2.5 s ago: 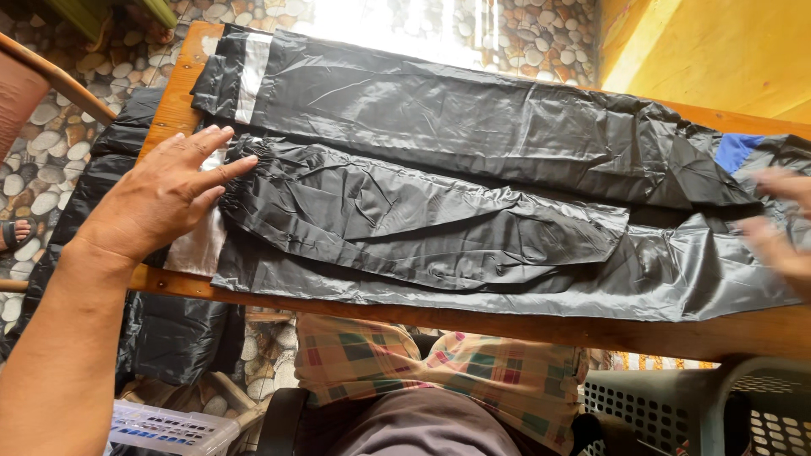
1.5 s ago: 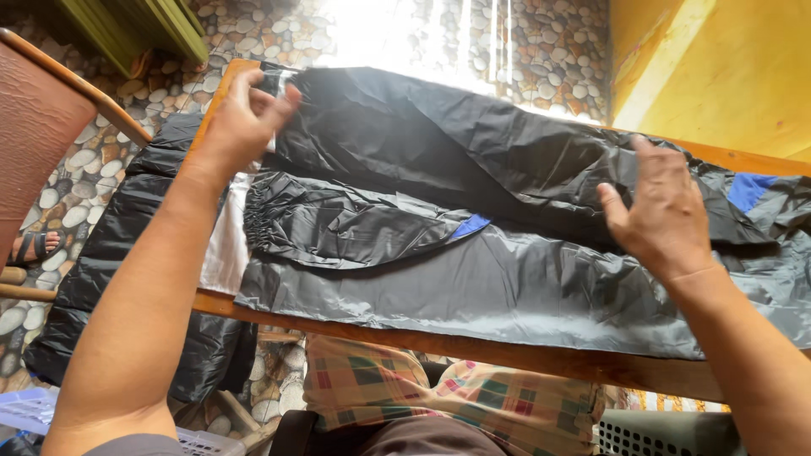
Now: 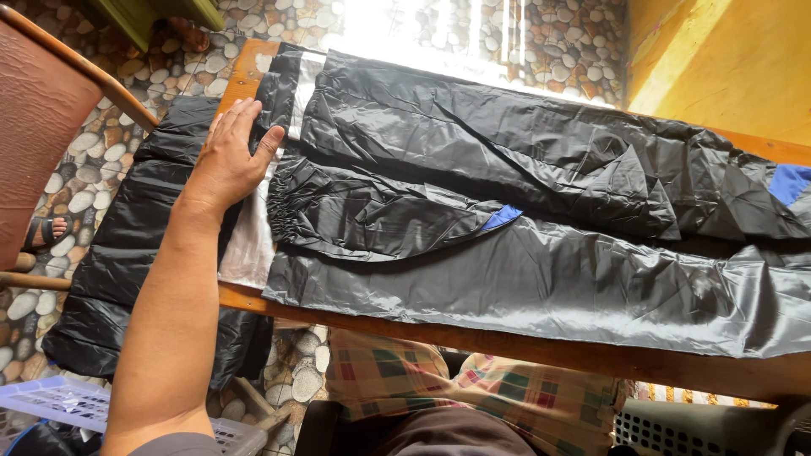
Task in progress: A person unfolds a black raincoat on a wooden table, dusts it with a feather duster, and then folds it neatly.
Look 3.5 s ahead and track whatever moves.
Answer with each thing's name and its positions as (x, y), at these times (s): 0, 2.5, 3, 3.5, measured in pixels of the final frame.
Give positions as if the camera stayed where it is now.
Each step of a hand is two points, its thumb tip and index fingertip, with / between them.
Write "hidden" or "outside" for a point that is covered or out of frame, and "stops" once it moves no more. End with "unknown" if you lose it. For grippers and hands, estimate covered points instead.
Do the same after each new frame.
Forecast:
black raincoat: (520, 215) (558, 203) (559, 178) (572, 160)
left hand: (285, 138)/(262, 113) (278, 289)/(309, 259) (288, 221)/(299, 200) (347, 74)/(327, 64)

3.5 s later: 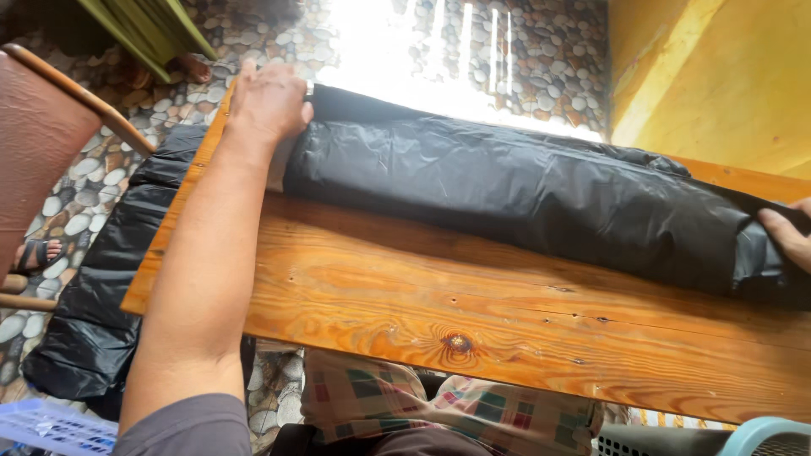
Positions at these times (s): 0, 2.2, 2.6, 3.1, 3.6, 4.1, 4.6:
black raincoat: (532, 190) (504, 194) (506, 191) (521, 197) (508, 197) (497, 195) (483, 200)
feather duster with orange handle: hidden hidden (407, 230) (461, 218) outside hidden hidden
left hand: (315, 113)/(297, 103) (260, 132)/(233, 128) (245, 120)/(236, 131) (327, 152)/(322, 129) (318, 153)/(312, 131) (425, 156)/(401, 119) (434, 167)/(416, 139)

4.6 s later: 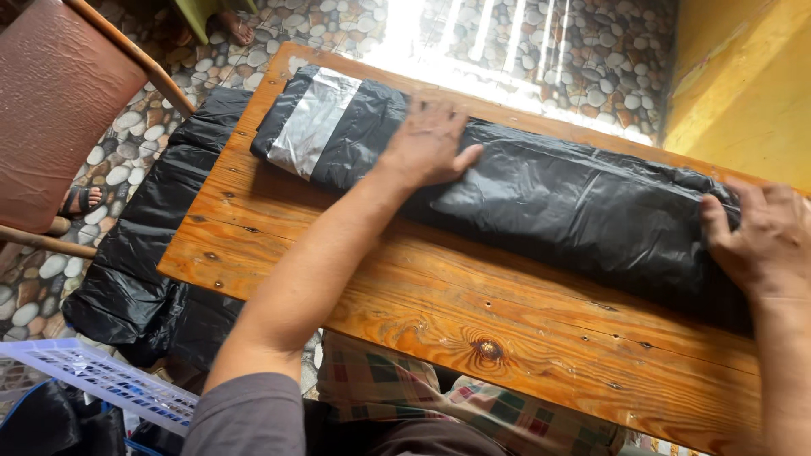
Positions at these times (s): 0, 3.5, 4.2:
black raincoat: (532, 196) (541, 220) (551, 227)
left hand: (487, 156)/(470, 124) (417, 146)/(406, 102) (397, 142)/(398, 115)
right hand: (710, 211)/(730, 188) (788, 263)/outside (765, 272)/(785, 234)

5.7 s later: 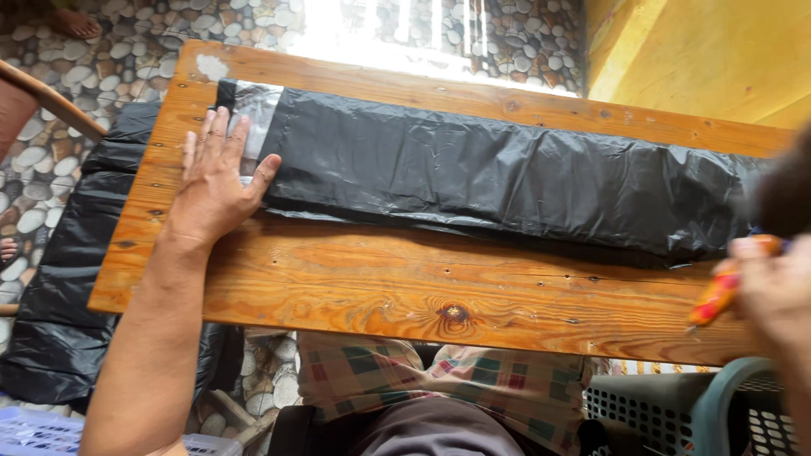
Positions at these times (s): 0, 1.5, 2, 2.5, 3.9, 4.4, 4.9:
black raincoat: (494, 177) (523, 183) (517, 188) (501, 192) (505, 177) (489, 180) (489, 180)
feather duster with orange handle: (786, 203) (475, 232) (452, 246) (398, 190) hidden hidden hidden
left hand: (278, 170)/(244, 127) (376, 176)/(364, 131) (328, 137)/(321, 110) (205, 104)/(234, 77) (249, 137)/(203, 111) (300, 230)/(325, 166) (283, 138)/(273, 62)
right hand: (705, 250)/(723, 257) (534, 334)/(534, 289) (489, 353)/(484, 301) (415, 297)/(415, 244) unknown

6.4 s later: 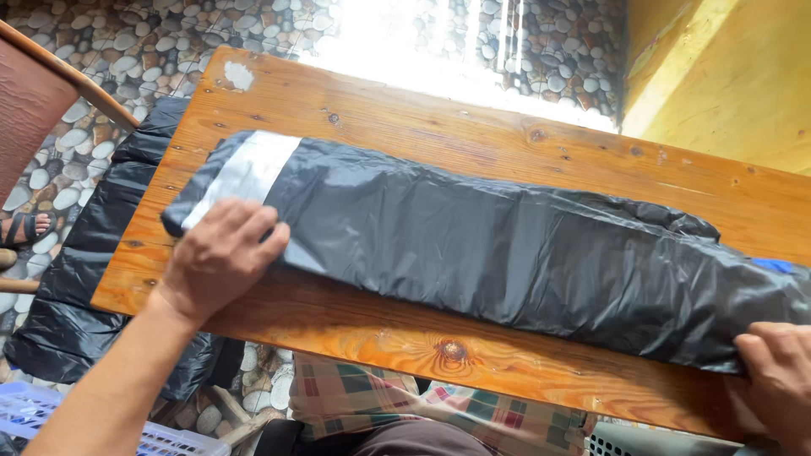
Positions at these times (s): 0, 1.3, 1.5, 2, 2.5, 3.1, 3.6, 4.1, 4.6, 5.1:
black raincoat: (482, 251) (512, 251) (511, 251) (514, 253) (512, 256) (505, 256) (489, 247) (491, 251) (501, 249) (501, 221)
left hand: (271, 235)/(284, 237) (425, 202)/(427, 159) (514, 210)/(521, 169) (541, 207)/(544, 188) (562, 218)/(570, 200) (573, 231)/(568, 194) (372, 210)/(360, 160) (255, 180)/(207, 176) (250, 169)/(232, 155) (304, 133)/(267, 84)
right hand: (723, 369)/(742, 352) (713, 254)/(728, 209) (675, 234)/(681, 188) (669, 236)/(673, 210) (663, 247)/(661, 236) (640, 242)/(655, 210) (724, 295)/(755, 256) outside outside unknown

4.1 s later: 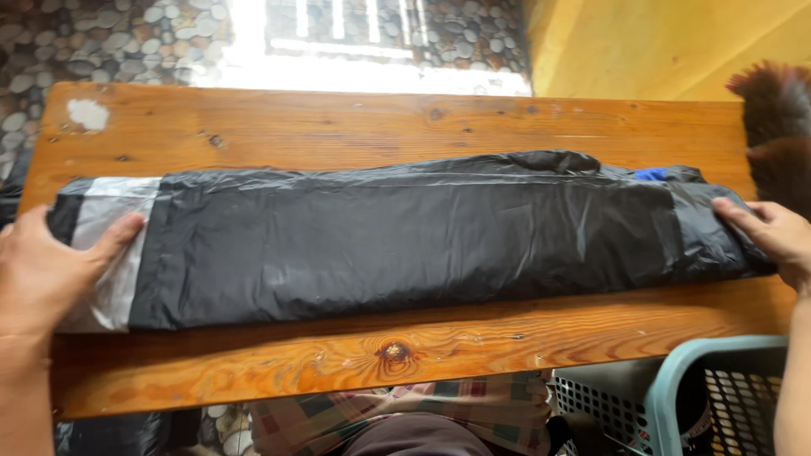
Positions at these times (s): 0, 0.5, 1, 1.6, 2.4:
black raincoat: (412, 241) (419, 237) (411, 210) (396, 209) (389, 215)
left hand: (138, 228)/(79, 236) (122, 219)/(98, 207) (169, 167)/(104, 122) (205, 195)/(177, 161) (113, 209)/(63, 188)
right hand: (719, 210)/(720, 220) (718, 206)/(718, 191) unknown

